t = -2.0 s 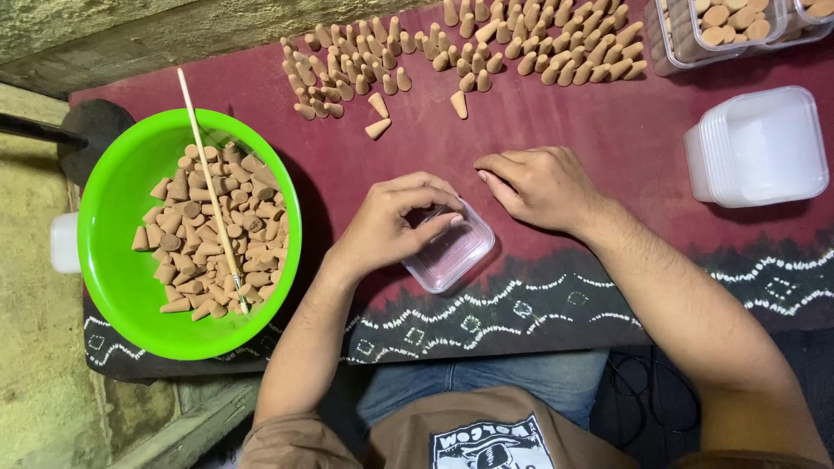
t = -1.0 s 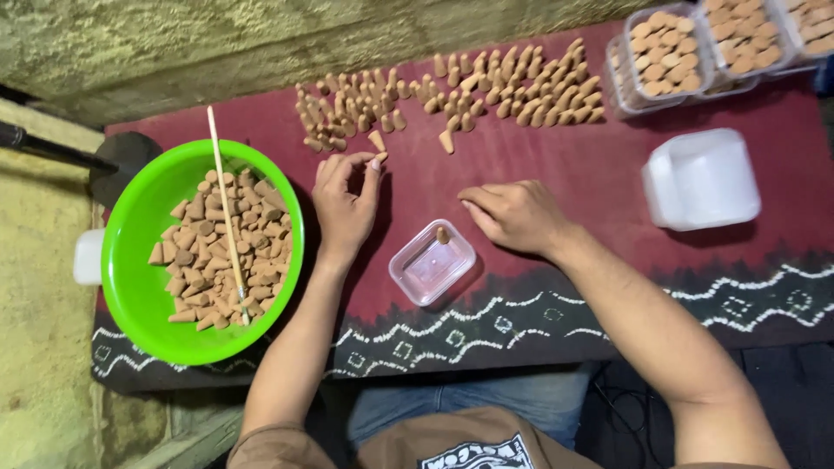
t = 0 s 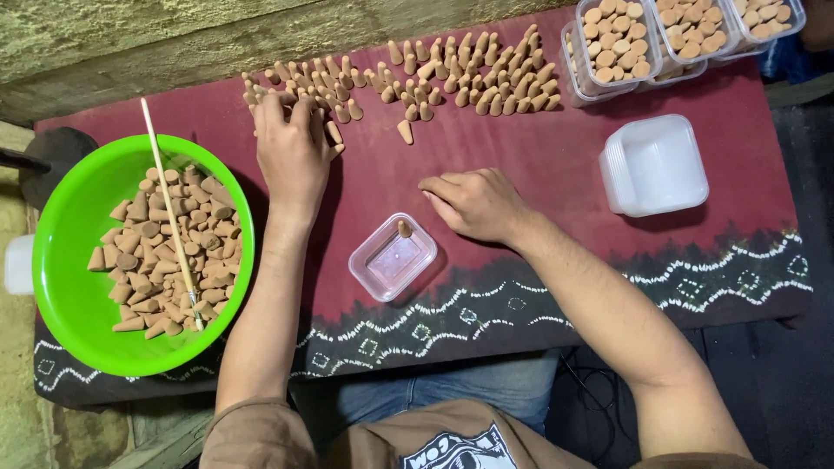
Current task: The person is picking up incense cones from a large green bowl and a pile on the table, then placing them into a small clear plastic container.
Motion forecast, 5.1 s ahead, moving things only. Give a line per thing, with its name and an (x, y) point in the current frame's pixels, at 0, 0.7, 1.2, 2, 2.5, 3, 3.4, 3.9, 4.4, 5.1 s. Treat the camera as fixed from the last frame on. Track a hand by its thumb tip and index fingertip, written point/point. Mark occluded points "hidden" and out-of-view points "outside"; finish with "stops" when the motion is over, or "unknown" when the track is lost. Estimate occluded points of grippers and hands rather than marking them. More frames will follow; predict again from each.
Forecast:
pair of brown incense cones: hidden hidden hidden (394, 229) (421, 252) (419, 250) stops
left hand: (315, 114)/(312, 112) (308, 115)/(313, 124) (308, 120)/(311, 118) (373, 230)/(377, 231) (416, 257)/(417, 257) (416, 244)/(419, 235) (372, 206)/(373, 195) (320, 130)/(321, 103) (339, 112)/(328, 104) (327, 147)/(318, 135)

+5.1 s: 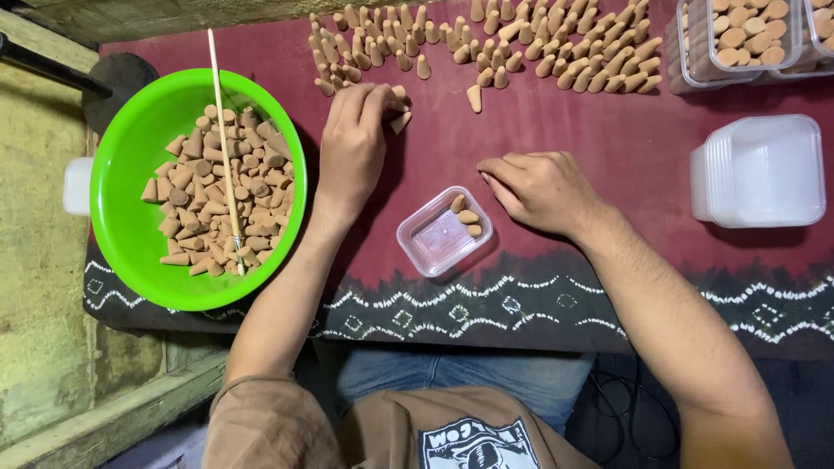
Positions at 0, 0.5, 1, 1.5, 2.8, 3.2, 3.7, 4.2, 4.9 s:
pair of brown incense cones: (397, 94) (437, 207) hidden hidden (448, 217) stops
brown incense cone: (401, 108) (401, 108) (401, 108) (401, 108) (371, 113) (410, 170) (455, 235) stops
left hand: (392, 104)/(385, 90) (420, 219)/(433, 208) (447, 225)/(452, 220) (446, 213)/(457, 205) (372, 129)/(385, 93) (434, 235)/(444, 225) (459, 239)/(462, 233) (437, 209)/(443, 199) (406, 168)/(410, 159)

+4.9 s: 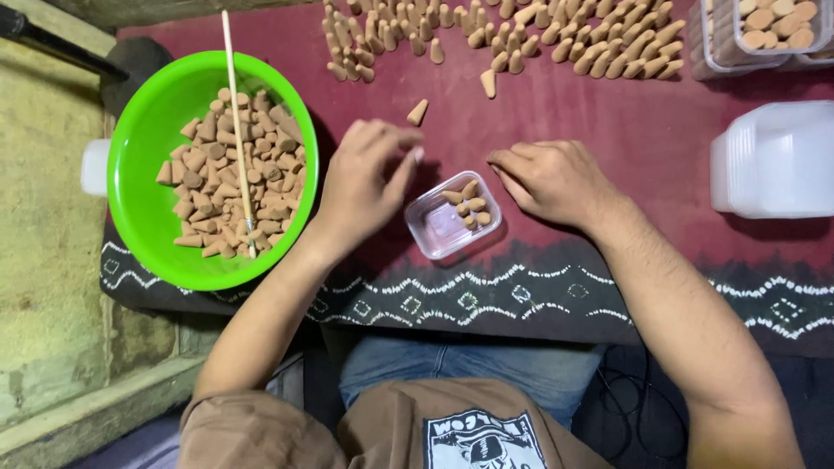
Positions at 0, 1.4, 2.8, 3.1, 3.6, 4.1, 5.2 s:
pair of brown incense cones: hidden (382, 29) (443, 222) (447, 207) (446, 208) (448, 209) hidden
left hand: (419, 154)/(423, 144) (394, 51)/(395, 46) (412, 238)/(440, 224) (430, 221)/(445, 214) (430, 220)/(441, 209) (438, 224)/(446, 226) (476, 229)/(473, 232)

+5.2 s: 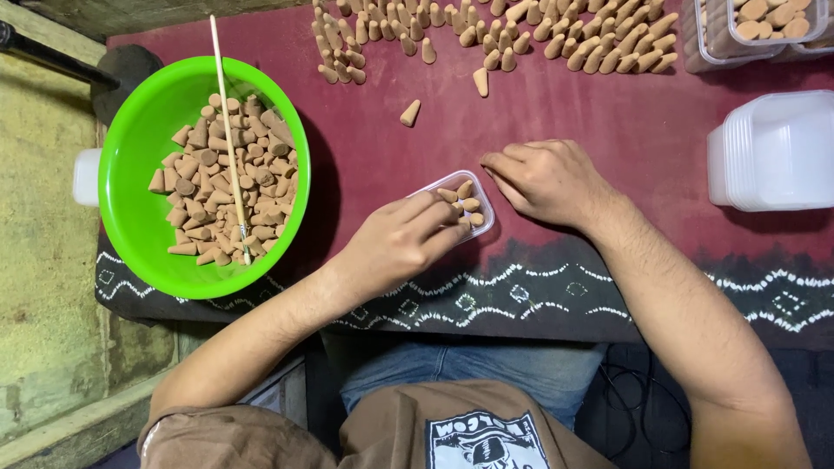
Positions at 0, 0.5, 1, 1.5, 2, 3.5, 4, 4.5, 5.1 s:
pair of brown incense cones: hidden hidden hidden hidden (334, 55) (442, 227) (448, 225) (439, 229) (438, 224)
left hand: (469, 225)/(465, 228) (473, 224)/(472, 225) (470, 220)/(462, 217) (402, 104)/(398, 86) (362, 64)/(350, 38) (443, 237)/(444, 232) (453, 234)/(443, 225) (414, 222)/(416, 218) (417, 217)/(426, 218)

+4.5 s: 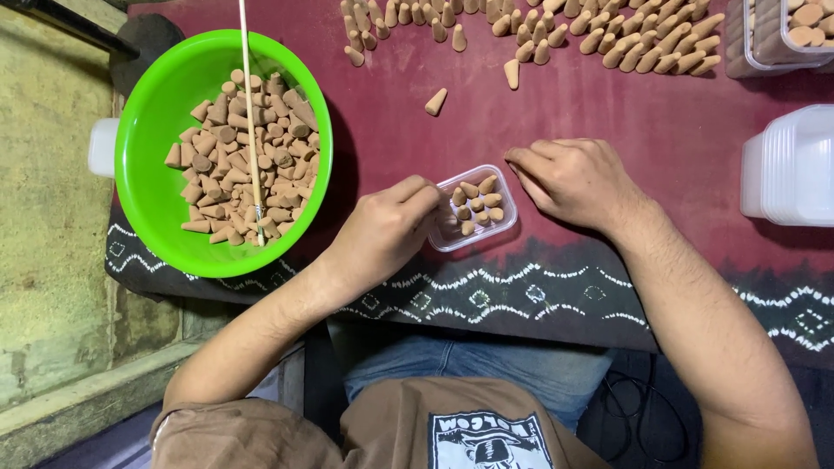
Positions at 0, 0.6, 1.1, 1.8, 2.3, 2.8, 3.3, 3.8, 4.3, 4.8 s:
brown incense cone: hidden hidden hidden hidden hidden hidden (374, 46) (417, 182) (399, 212) (408, 226)
left hand: (433, 213)/(435, 210) (437, 209)/(446, 211) (433, 227)/(428, 214) (434, 227)/(438, 216) (437, 180)/(435, 176) (373, 50)/(363, 13) (363, 66)/(371, 48) (400, 190)/(412, 183) (391, 213)/(391, 205) (411, 223)/(410, 212)
right hand: (520, 167)/(512, 160) (521, 166)/(513, 157) (524, 167)/(513, 156) (520, 166)/(511, 158) (519, 161)/(512, 158) (523, 163)/(514, 155) (524, 160)/(515, 150) (520, 160)/(513, 153) (523, 143)/(513, 137) (411, 229)/(405, 218)

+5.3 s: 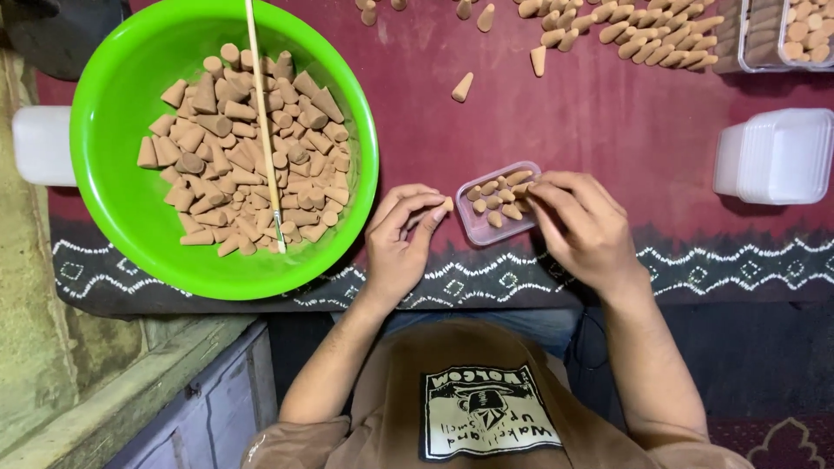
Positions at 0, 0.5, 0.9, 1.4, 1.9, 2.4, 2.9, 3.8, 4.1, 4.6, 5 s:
brown incense cone: (444, 206) (445, 211) (483, 243) (535, 209) (527, 204) (520, 197) (519, 204) stops
left hand: (440, 206)/(443, 196) (443, 214)/(437, 200) (483, 251)/(470, 240) (534, 253)/(524, 182) (530, 239)/(523, 192) (519, 234)/(519, 192) (520, 239)/(523, 196) (456, 154)/(459, 120) (451, 136)/(456, 109) (427, 141)/(433, 120) (432, 115)/(438, 103)
right hand: (534, 193)/(528, 188) (532, 210)/(529, 209) (498, 249)/(499, 242) (549, 218)/(554, 214) (535, 211)/(534, 210) (534, 213)/(535, 209) (578, 190)/(576, 183) (632, 142)/(665, 94) (618, 89)/(631, 50) (561, 64)/outside (572, 50)/(573, 31)

